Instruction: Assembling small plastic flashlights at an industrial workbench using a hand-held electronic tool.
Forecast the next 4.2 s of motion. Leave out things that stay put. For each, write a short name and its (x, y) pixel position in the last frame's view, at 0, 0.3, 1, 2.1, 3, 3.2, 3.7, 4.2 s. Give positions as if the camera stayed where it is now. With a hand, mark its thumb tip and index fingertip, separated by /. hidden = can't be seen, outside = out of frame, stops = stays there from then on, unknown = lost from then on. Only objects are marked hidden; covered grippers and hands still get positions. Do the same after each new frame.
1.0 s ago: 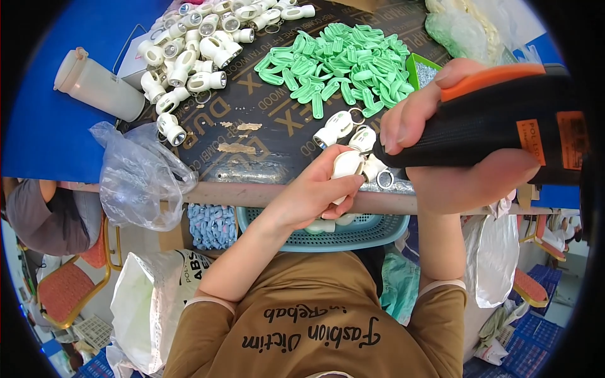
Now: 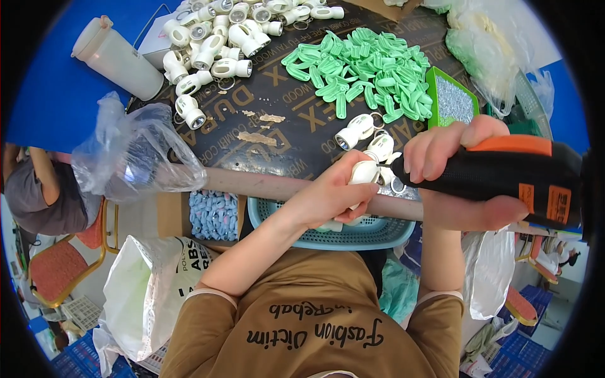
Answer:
black and orange electric screwdriver: (496, 177) (522, 221) (533, 237) hidden (508, 162) (526, 179) (519, 177) (518, 172)
white plastic keychain flashlight: (362, 180) (374, 178) (381, 155) stops
white plastic keychain flashlight: (231, 68) (231, 68) (237, 65) (372, 177) (370, 184) stops
left hand: (377, 190)/(376, 172) (380, 189)/(387, 158) (234, 72)/(236, 67) (367, 172)/(373, 164) (378, 189)/(382, 167) (381, 193)/(386, 168) stops
right hand: (520, 247)/(468, 131) (549, 284)/(552, 169) (551, 267)/(551, 205) unknown

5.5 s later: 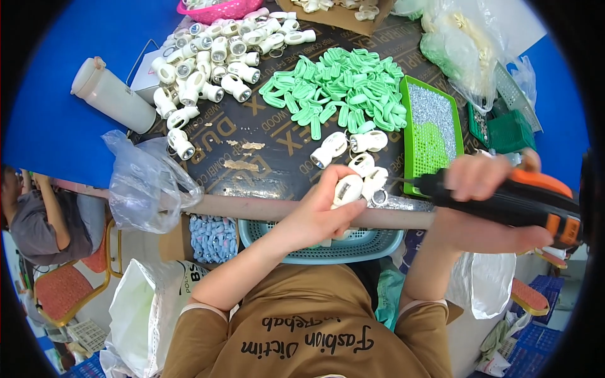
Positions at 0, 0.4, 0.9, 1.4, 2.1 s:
black and orange electric screwdriver: (506, 201) (520, 222) (507, 183) (487, 151) (485, 154)
white plastic keychain flashlight: (347, 192) (388, 134) (349, 154) stops
white plastic keychain flashlight: (236, 88) (236, 88) (247, 71) (245, 94) (342, 185)
left hand: (364, 207)/(364, 188) (380, 142)/(376, 126) (245, 81)/(238, 76) (251, 109)/(234, 84) (350, 193)/(353, 163)
right hand: (546, 259)/(525, 150) (545, 249)/(529, 187) (530, 199)/(510, 152) (495, 158)/(472, 125) (494, 162)/(470, 127)

